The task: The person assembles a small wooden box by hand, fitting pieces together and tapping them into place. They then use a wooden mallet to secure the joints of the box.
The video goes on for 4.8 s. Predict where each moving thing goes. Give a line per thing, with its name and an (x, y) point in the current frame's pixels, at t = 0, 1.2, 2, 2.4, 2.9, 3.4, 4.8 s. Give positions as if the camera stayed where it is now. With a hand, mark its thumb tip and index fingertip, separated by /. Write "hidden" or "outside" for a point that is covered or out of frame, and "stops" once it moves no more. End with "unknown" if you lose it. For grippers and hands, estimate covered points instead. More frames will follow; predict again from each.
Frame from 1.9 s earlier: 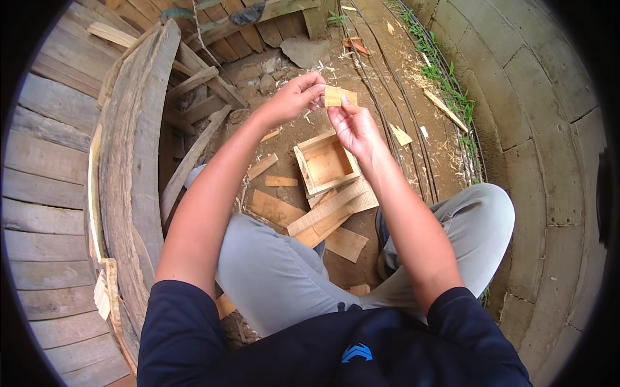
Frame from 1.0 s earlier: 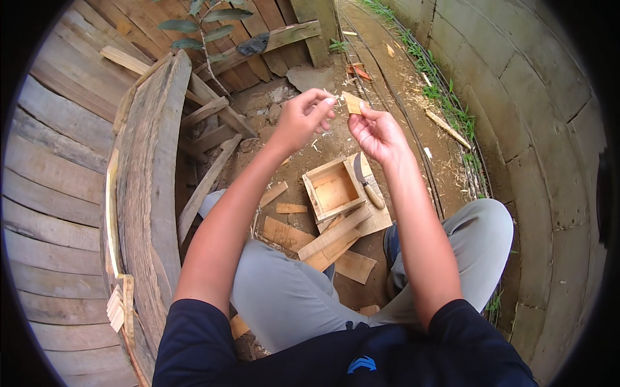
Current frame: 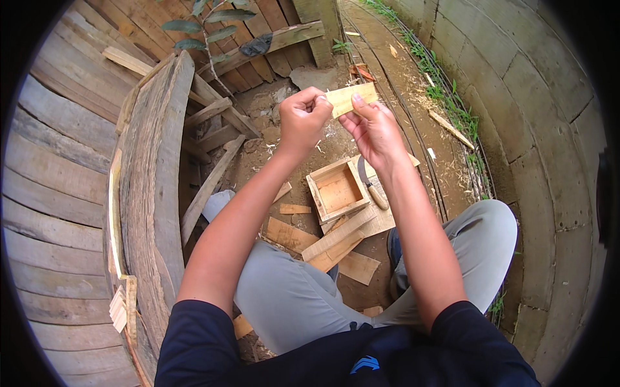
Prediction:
thin pale wooden slat: (350, 99) (347, 94) (355, 94) (369, 106) (360, 131) (344, 127) hidden
left hand: (324, 96)/(327, 108) (344, 94)/(338, 89) (367, 99)/(365, 103) (375, 100)/(375, 109) (361, 103)/(373, 114) (344, 98)/(353, 107) (346, 109)/(344, 113)
right hand: (356, 94)/(349, 94) (347, 99)/(340, 99) (373, 83)/(373, 76) (377, 84)/(381, 79) (375, 100)/(375, 95) (349, 93)/(356, 85) (354, 100)/(358, 94)

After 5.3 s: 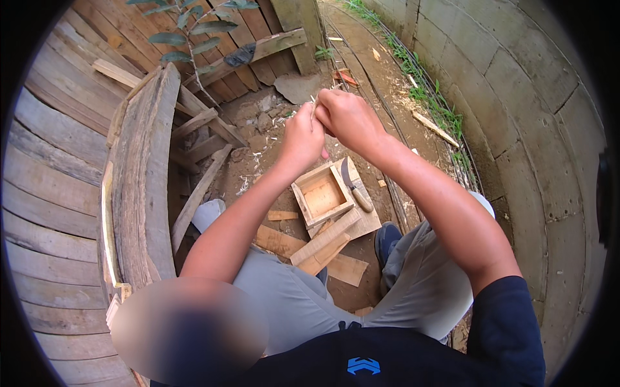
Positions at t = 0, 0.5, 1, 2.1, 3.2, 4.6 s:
thin pale wooden slat: hidden hidden hidden (318, 121) hidden (329, 168)
left hand: (317, 115)/(321, 120) (319, 121)/(322, 124) (331, 124)/(323, 124) (322, 112)/(324, 121) (331, 115)/(328, 120) (293, 160)/(302, 145)
right hand: (319, 106)/(329, 107) (322, 109)/(332, 108) (322, 111)/(332, 114) (331, 107)/(335, 99) (321, 104)/(333, 108) (332, 170)/(335, 169)

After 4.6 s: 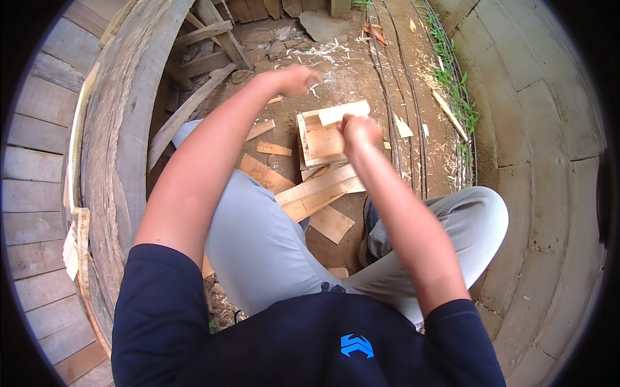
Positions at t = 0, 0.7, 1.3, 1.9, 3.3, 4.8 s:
thin pale wooden slat: (344, 112) (327, 135) (325, 128) (325, 129) (328, 123) (324, 127)
left hand: (306, 93)/(320, 80) (303, 123)/(314, 112) stops
right hand: (346, 115)/(349, 115) (329, 136)/(328, 136) (326, 131)/(325, 131) (331, 132)/(331, 132) (321, 133)/(325, 135) (317, 142)/(319, 142)

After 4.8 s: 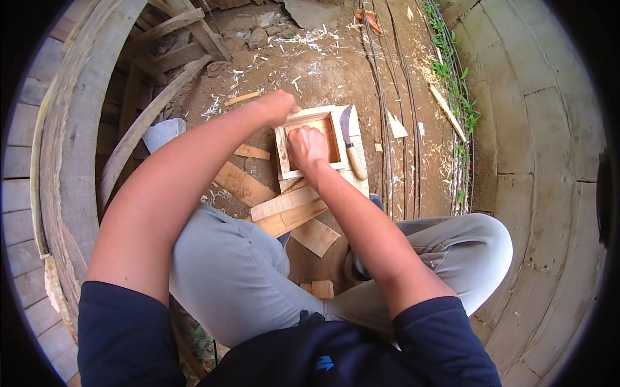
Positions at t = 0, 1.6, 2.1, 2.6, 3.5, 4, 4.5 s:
left hand: (279, 121)/(296, 108) (287, 115)/(305, 102) (283, 118)/(303, 105) (283, 120)/(302, 107) (281, 119)/(300, 109) (293, 137)/(298, 114) (294, 136)/(303, 112)
right hand: (299, 144)/(302, 145) (312, 124)/(307, 121) (312, 125)/(310, 124) (314, 134)/(315, 133) (313, 136)/(313, 139) (310, 141)/(308, 143) (371, 112)/(377, 114)

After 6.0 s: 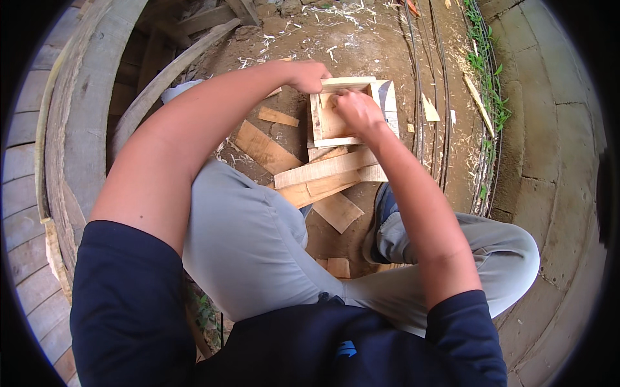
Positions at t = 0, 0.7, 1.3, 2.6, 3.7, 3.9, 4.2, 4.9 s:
thin pale wooden slat: (344, 92) (357, 66) (332, 40) (340, 93) (327, 74) hidden hidden hidden
curved knife with wooden handle: (385, 103) (385, 103) (385, 103) (391, 111) (418, 110) (418, 109) (385, 116) (377, 107)
left hand: (309, 88)/(325, 88) (342, 25)/(348, 29) outside/(349, 4) (348, 88)/(343, 82) (321, 53)/(323, 51) (288, 43)/(278, 23) (319, 92)/(307, 56) (312, 116)/(294, 117)
right hand: (345, 106)/(342, 108) (362, 53)/(359, 58) outside (383, 118)/(387, 124) (420, 128)/(418, 128) (418, 124)/(416, 124) (390, 122)/(391, 128) (363, 117)/(370, 119)

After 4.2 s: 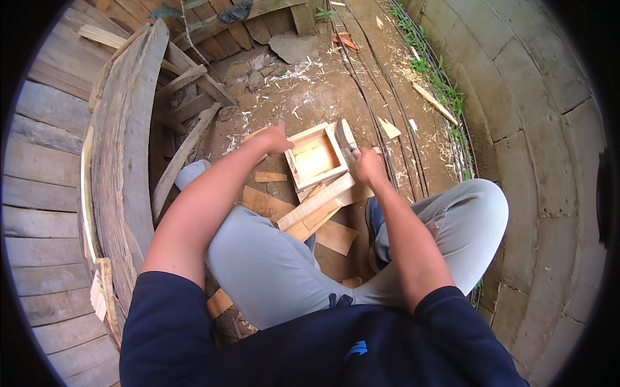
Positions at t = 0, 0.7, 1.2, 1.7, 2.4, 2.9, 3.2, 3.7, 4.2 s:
small open wooden box: (316, 156) (316, 156) (290, 73) (291, 68) (335, 33) outside (429, 10) (355, 12) (319, 30)
left hand: (295, 147)/(280, 121) (297, 167)/(284, 172) (274, 76)/(261, 69) (272, 84)/(259, 54) (297, 70)/(253, 51) (317, 78)/(277, 43) (331, 85)/(296, 40) (341, 83)/(288, 34) (284, 68)/(284, 43)
right hand: (358, 152)/(362, 157) (335, 155)/(341, 155) (324, 82)/(332, 87) (325, 54)/outside (369, 31)/(374, 17) outside outside (354, 24)/(350, 26) (331, 42)/(328, 44)

